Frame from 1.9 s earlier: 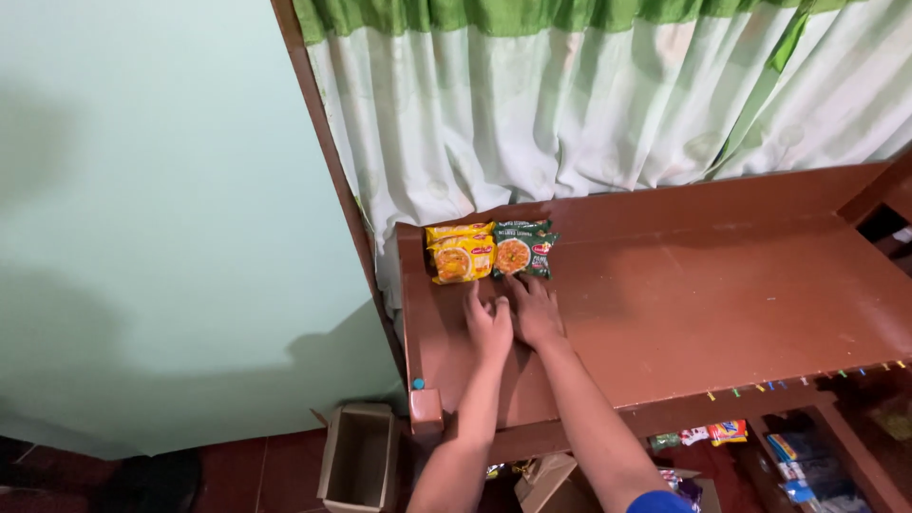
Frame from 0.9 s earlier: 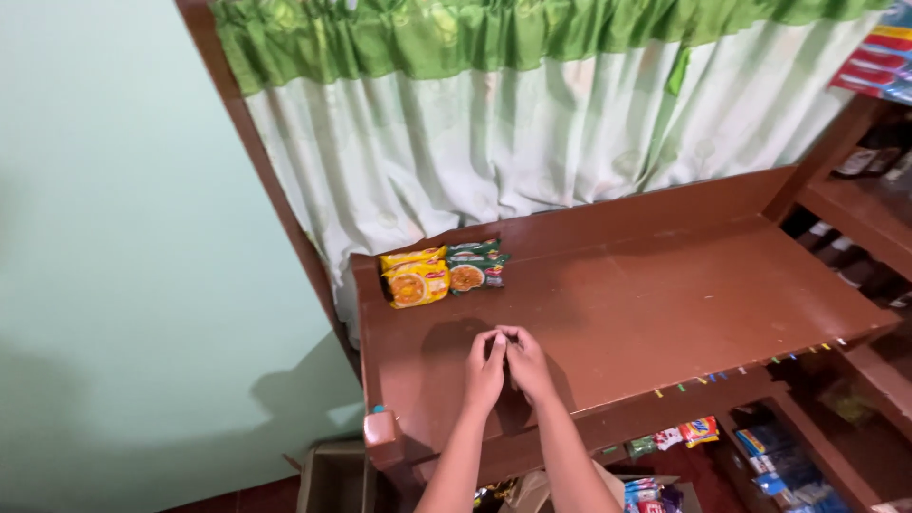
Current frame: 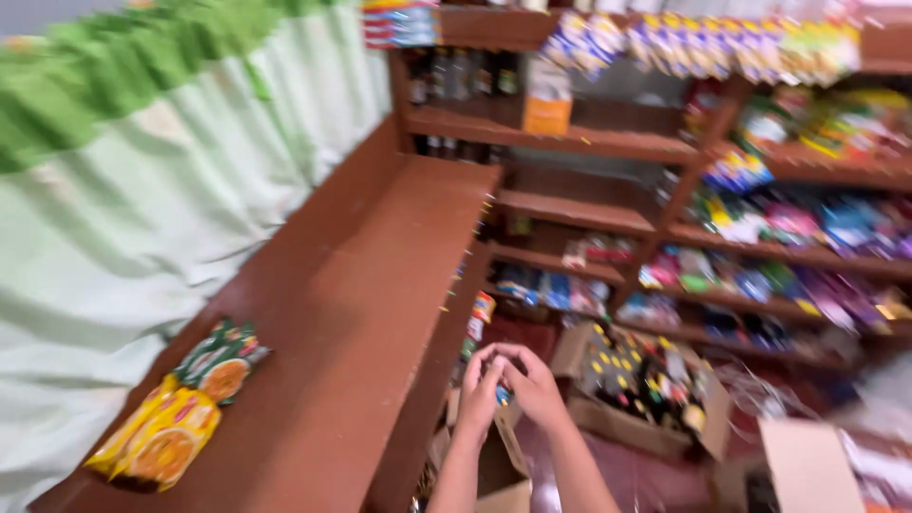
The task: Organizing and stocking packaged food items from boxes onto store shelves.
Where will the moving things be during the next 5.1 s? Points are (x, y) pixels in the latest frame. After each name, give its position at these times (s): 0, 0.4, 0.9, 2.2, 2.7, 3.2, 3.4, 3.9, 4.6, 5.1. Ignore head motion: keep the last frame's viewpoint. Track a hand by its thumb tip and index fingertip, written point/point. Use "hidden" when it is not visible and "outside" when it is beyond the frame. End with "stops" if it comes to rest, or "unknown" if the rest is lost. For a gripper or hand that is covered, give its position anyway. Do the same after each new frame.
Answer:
left hand: (500, 363)/(499, 350) (624, 416)/(624, 395) outside outside outside outside outside outside outside outside
right hand: (504, 361)/(498, 347) (633, 423)/(630, 403) outside outside outside outside outside outside outside outside

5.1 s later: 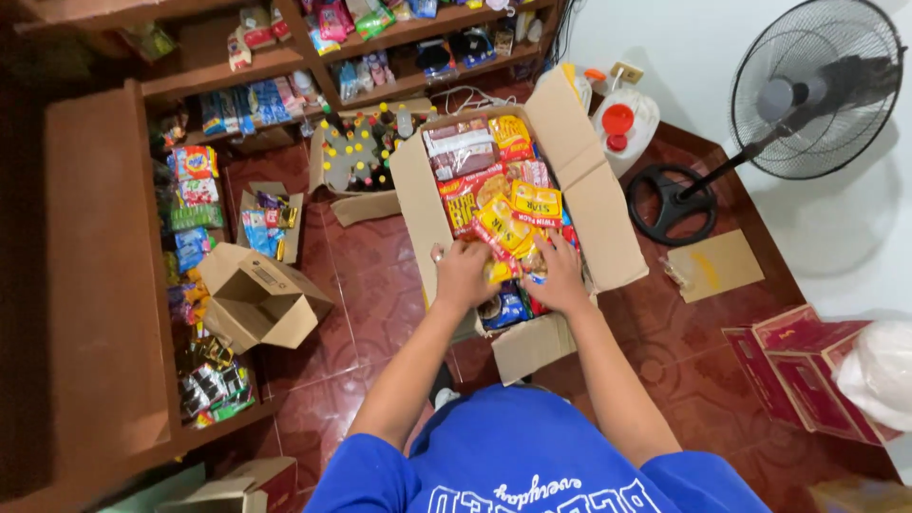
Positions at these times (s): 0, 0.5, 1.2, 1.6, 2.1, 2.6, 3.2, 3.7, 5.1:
red Ho-Mi noodle packs: (539, 285) (539, 285) (547, 287) (542, 286) (543, 286) (558, 313) (498, 282) (490, 307) (293, 334)
yellow snack packet: (500, 269) (491, 245) (490, 247) (491, 249) (497, 253) (502, 270) (479, 274) stops
left hand: (488, 285)/(485, 258) (481, 261)/(476, 236) (482, 261)/(476, 238) (486, 263)/(478, 242) (487, 265)/(478, 244) (491, 284)/(480, 256) (480, 235)/(480, 218) (446, 237)/(450, 218) (370, 280)/(331, 268)
right hand: (525, 279)/(537, 235) (524, 281)/(538, 235) (554, 259)/(556, 238) (518, 306)/(543, 247) (521, 280)/(545, 246) (551, 281)/(567, 254) (511, 270)/(545, 215) (505, 241)/(515, 194) (369, 241)/(369, 235)

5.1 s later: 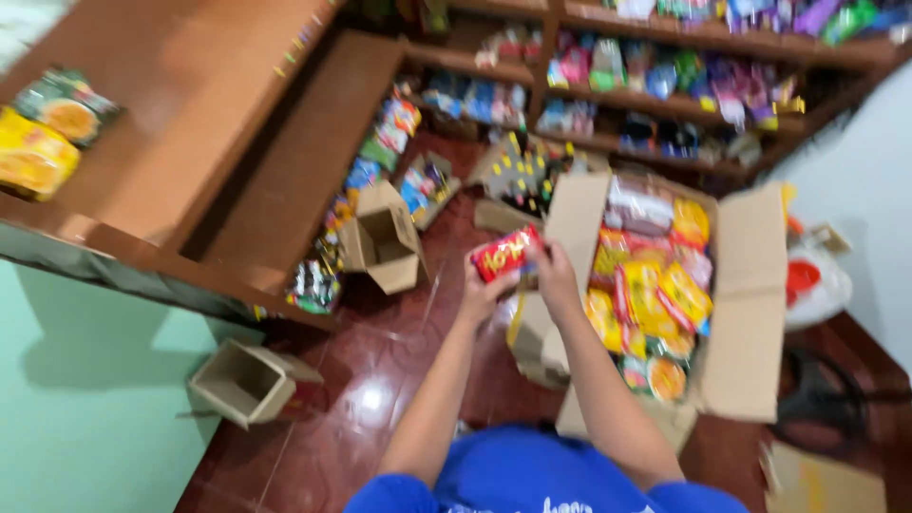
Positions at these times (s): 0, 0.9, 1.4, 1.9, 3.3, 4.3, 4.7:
red Ho-Mi noodle packs: (507, 256) (329, 205) (279, 120) (249, 70) (56, 11) stops
left hand: (515, 274)/(491, 247) (321, 215)/(329, 206) (276, 144)/(282, 142) (252, 104)/(242, 99) (78, 56)/(31, 45) (76, 64)/(9, 59) (81, 59)/(10, 55)
right hand: (538, 244)/(536, 241) (361, 191)/(363, 186) (305, 109)/(305, 104) (270, 70)/(267, 64) (83, 22)/outside (77, 37)/(80, 1) (74, 32)/(88, 5)

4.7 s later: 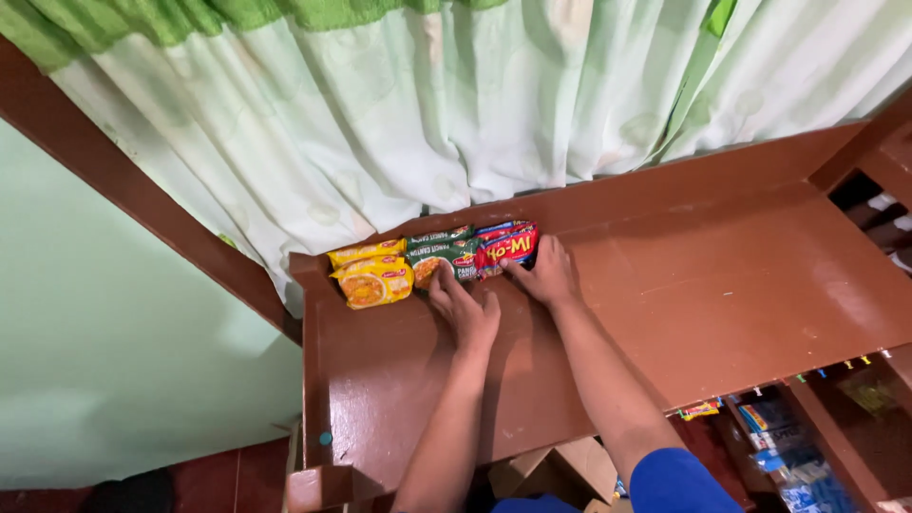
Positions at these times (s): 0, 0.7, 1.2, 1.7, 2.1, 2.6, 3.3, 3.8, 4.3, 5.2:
left hand: (484, 290)/(439, 263) (480, 277)/(440, 255) (492, 284)/(468, 257) (511, 296)/(483, 259) (508, 295)/(480, 259) (508, 295)/(479, 258) (507, 292)/(488, 264) (525, 304)/(516, 282) (720, 459)/(707, 417) outside
right hand: (503, 260)/(536, 240) (507, 261)/(553, 221) (510, 260)/(540, 233) (514, 250)/(538, 231) (517, 246)/(541, 234) (518, 245)/(550, 220) (532, 256)/(571, 230) (554, 319)/(588, 295) (748, 484)/(774, 460) outside

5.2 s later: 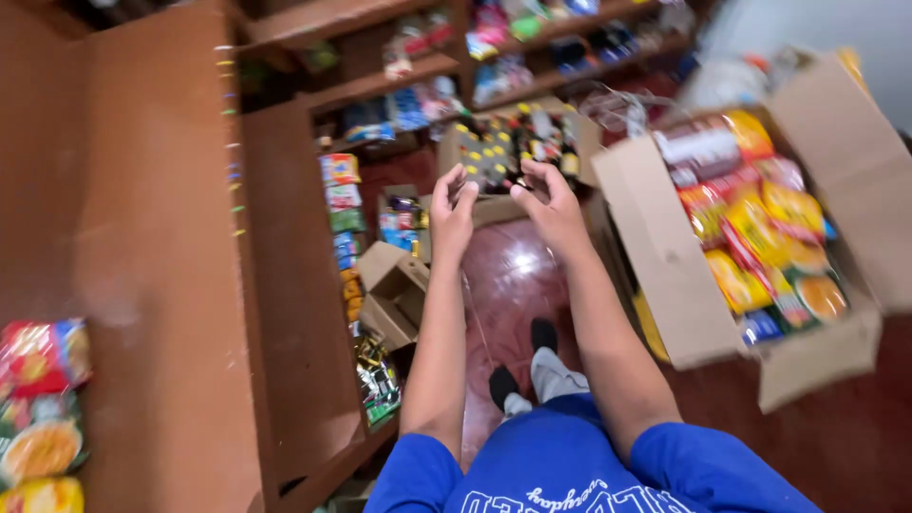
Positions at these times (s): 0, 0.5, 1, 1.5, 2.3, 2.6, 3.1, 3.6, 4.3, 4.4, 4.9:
green pancit canton pack: (805, 259) (805, 259) (805, 259) (805, 259) (813, 277) (846, 275) outside (882, 225) (856, 209) (882, 210) (906, 256)
green pancit canton pack: (812, 299) (812, 299) (812, 299) (812, 299) (798, 313) (809, 315) (830, 264) (811, 253) (807, 235) (789, 231) (792, 282)
yellow snack packet: (738, 282) (738, 282) (755, 293) (748, 293) (755, 298) stops
left hand: (471, 190)/(460, 171) (626, 213)/(620, 196) (734, 313)/(715, 264) (711, 317)/(707, 269) (771, 324)/(733, 314) (774, 316)/(754, 314) (780, 258)/(755, 246) (757, 234)/(738, 220) (810, 244)/(785, 223) (783, 241)/(754, 225) (753, 252)/(772, 232)
right hand: (516, 190)/(523, 165) (645, 210)/(655, 189) (767, 235)/(758, 226) (775, 256)/(764, 250) (771, 276)/(792, 263) (805, 269)/(823, 244) outside (848, 222)/(852, 182) (827, 198)/(826, 183) (838, 200)/(864, 177) (851, 238)/(845, 209)

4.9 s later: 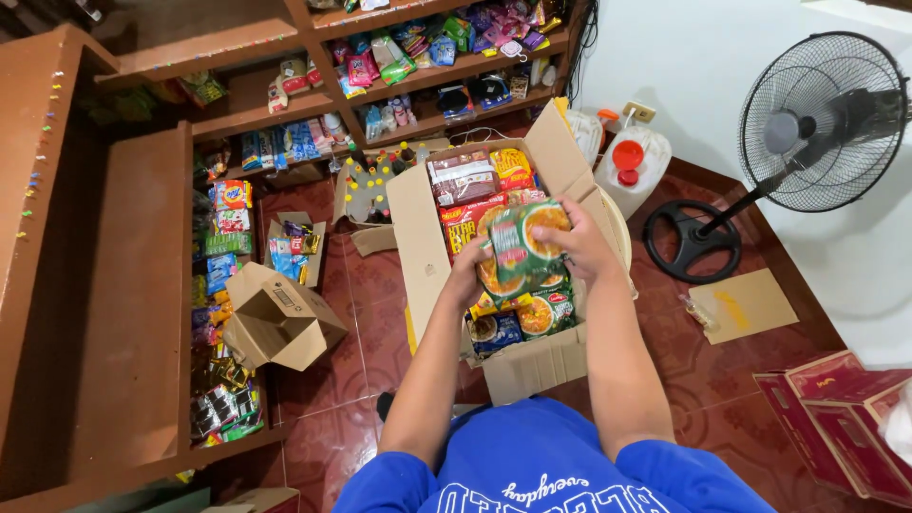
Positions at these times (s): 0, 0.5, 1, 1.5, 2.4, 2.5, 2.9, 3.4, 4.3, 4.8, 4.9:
green pancit canton pack: (530, 237) (510, 234) (527, 212) (508, 199) (488, 235) (492, 233) (456, 228) (333, 235) (141, 305) (24, 327) (5, 328)
green pancit canton pack: (502, 272) (504, 256) (495, 240) (471, 224) (484, 244) (487, 242) (451, 236) (324, 243) (83, 306) outside outside
left hand: (488, 250)/(510, 233) (504, 242)/(492, 224) (481, 230)/(481, 221) (492, 244)/(466, 198) (484, 235)/(473, 210) (470, 229)/(465, 217) (424, 227)/(435, 224) (295, 243)/(307, 233) (103, 322)/(97, 315) outside outside
right hand: (536, 230)/(539, 207) (524, 216)/(516, 198) (557, 190)/(555, 187) (525, 202)/(536, 206) (496, 217)/(502, 196) (496, 214)/(502, 197) (465, 204)/(469, 200) (333, 206)/(338, 204) (108, 296)/(109, 276) outside outside

